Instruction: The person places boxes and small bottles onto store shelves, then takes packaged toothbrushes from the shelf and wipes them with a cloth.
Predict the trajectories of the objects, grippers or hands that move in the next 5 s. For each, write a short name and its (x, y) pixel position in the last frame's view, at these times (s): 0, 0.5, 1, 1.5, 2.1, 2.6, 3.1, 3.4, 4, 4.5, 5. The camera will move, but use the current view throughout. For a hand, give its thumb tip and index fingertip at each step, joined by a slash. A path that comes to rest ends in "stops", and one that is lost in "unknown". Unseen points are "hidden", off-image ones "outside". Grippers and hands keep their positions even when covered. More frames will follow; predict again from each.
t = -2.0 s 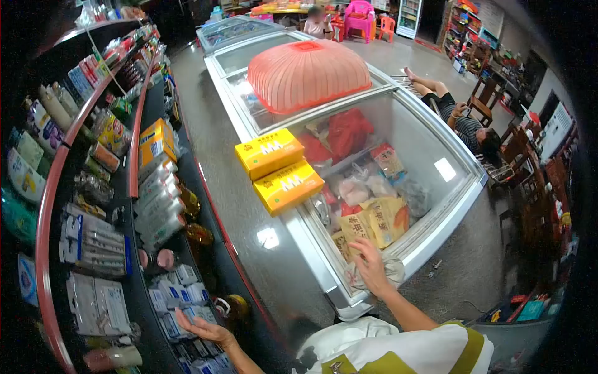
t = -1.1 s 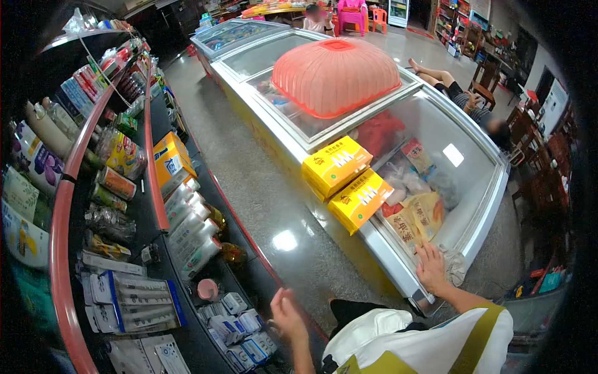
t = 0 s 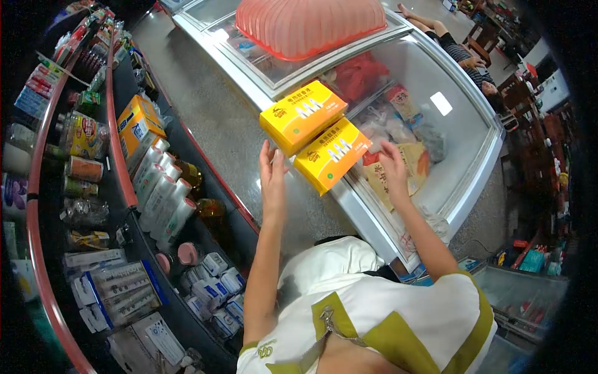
yellow mosquito repellent box: (302, 114) (300, 112) (302, 120) (246, 208) (242, 364) outside outside outside outside outside outside
left hand: (278, 152)/(267, 142) (286, 148)/(276, 140) (291, 158)/(273, 147) (243, 250)/(222, 243) outside outside outside outside outside outside outside
right hand: (382, 155)/(380, 144) (342, 99)/(348, 90) (337, 118)/(342, 107) (284, 198)/(287, 171) (247, 345)/(230, 332) outside/(232, 371) outside/(200, 367) outside outside/(200, 373) outside outside

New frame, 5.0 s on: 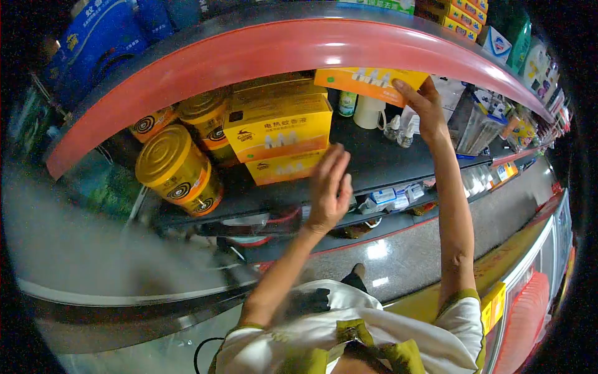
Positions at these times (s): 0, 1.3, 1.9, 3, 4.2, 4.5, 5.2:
yellow mosquito repellent box: (370, 82) (280, 77) (276, 54) stops
yellow mosquito repellent box: (488, 312) (488, 312) (488, 312) (464, 323) (316, 176) (295, 173) (297, 177)
left hand: (347, 177)/(345, 154) (270, 153)/(229, 142) (366, 194)/(374, 180) (457, 318)/(459, 308) (270, 192)/(259, 179) (249, 186)/(240, 181) (244, 190)/(235, 182)
right hand: (400, 83)/(403, 67) (307, 61)/(314, 48) (441, 203)/(454, 191) (466, 338)/(464, 336) (348, 195)/(360, 172) (329, 188)/(336, 167) (332, 194)/(336, 175)

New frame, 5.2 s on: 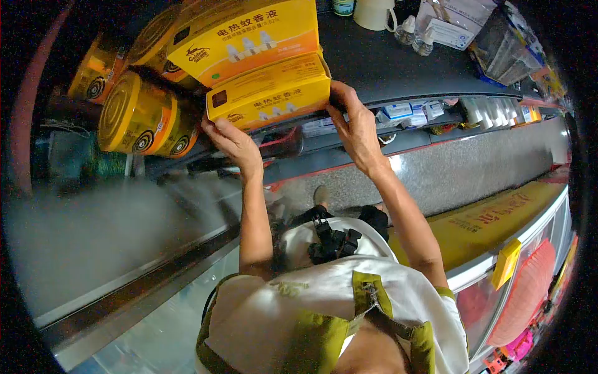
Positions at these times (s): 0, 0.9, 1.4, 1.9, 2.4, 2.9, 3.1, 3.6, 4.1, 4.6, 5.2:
yellow mosquito repellent box: (269, 93) (266, 94) (263, 94) (256, 101) (253, 84) (259, 88) stops
yellow mosquito repellent box: (506, 263) (506, 263) (506, 263) (506, 263) (506, 263) (506, 263) (508, 259) (493, 267) (494, 203) (406, 18) outside
left hand: (215, 120)/(208, 111) (250, 119)/(222, 116) (253, 118)/(225, 115) (244, 123)/(208, 120) (290, 108)/(247, 95) unknown
right hand: (331, 109)/(334, 85) (333, 117)/(335, 94) (324, 112)/(336, 75) (352, 98)/(366, 65) (511, 218)/(523, 223) (505, 280)/(500, 282) (503, 271)/(501, 271) (484, 277)/(490, 281) (490, 237)/(499, 234) (464, 58)/(465, 26) outside

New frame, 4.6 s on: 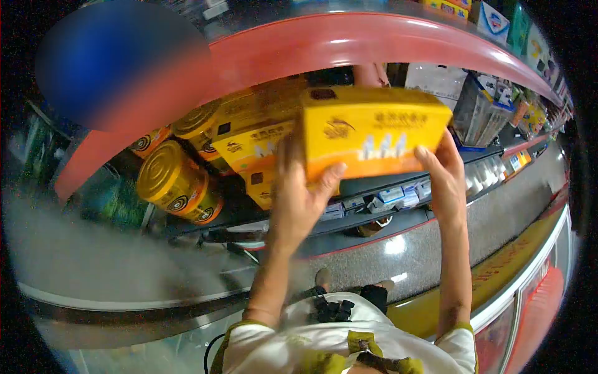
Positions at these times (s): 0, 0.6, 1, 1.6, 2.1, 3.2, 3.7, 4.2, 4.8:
yellow mosquito repellent box: (262, 185) (262, 185) (262, 185) (262, 185) (280, 183) stops
yellow mosquito repellent box: (374, 133) (262, 88) (262, 90) (264, 78) stops
left hand: (342, 167)/(314, 134) (229, 93)/(219, 82) (227, 91)/(217, 87) (193, 162)/(183, 148) (223, 191)/(232, 173) (241, 217)/(216, 191) (489, 316)/(514, 292) (420, 162)/(423, 154) (401, 128)/(396, 113)
right hand: (418, 150)/(424, 119) (298, 68)/(305, 48) (288, 72)/(295, 63) (340, 132)/(340, 120) (338, 170)/(328, 153) (370, 212)/(370, 184) (419, 258)/(417, 245) (425, 266)/(423, 258) (413, 162)/(428, 146)

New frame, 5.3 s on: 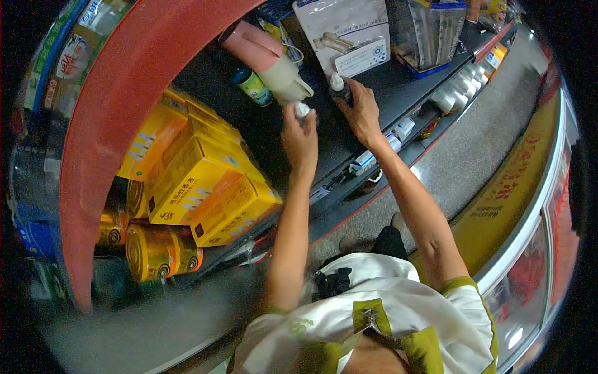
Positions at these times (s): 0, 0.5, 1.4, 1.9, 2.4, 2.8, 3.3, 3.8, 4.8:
small clear bottle with white cap: (304, 115) (277, 126) (270, 123) stops
small clear bottle with white cap: (340, 89) (305, 125) (301, 129) (301, 129) (301, 129) (296, 131) (290, 137) stops
left hand: (313, 111)/(300, 102) (287, 123)/(268, 116) (279, 132)/(256, 120) (278, 133)/(254, 121) (278, 133)/(254, 122) (277, 134)/(254, 122) (266, 136)/(250, 123) (326, 81)/(300, 59) (334, 45)/(313, 39)
right hand: (340, 100)/(345, 81) (306, 136)/(309, 117) (298, 104)/(306, 101) (297, 108)/(306, 105) (316, 122)/(316, 103) (300, 143)/(297, 121) (314, 137)/(307, 114) (386, 189)/(387, 166) (443, 198)/(448, 184)

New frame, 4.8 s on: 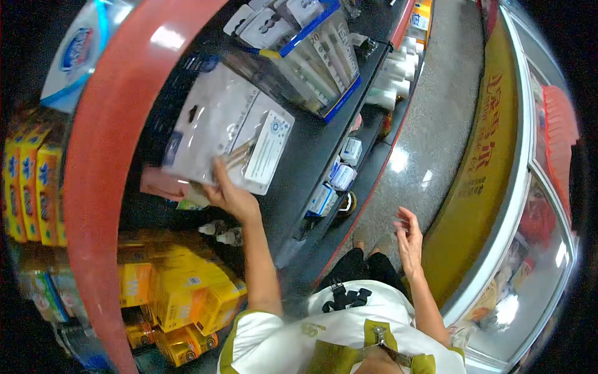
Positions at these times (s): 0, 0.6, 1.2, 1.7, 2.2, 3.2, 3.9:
white toothbrush pouch: (229, 129) (328, 159) (475, 251) (474, 293) stops
grey-beige wiping cloth: (460, 335) (460, 335) (460, 335) (460, 335) (462, 340) (459, 351) (458, 351)
left hand: (216, 162)/(202, 156) (283, 206)/(286, 188) (472, 240)/(473, 238) (491, 273)/(485, 268) (466, 288)/(470, 269) (481, 281)/(486, 265) (480, 286)/(482, 276)
right hand: (400, 228)/(401, 210) (427, 258)/(429, 245) (487, 331)/(493, 324) (445, 347)/(463, 338) (454, 346)/(471, 337) (458, 325)/(479, 317) (458, 325)/(480, 317)

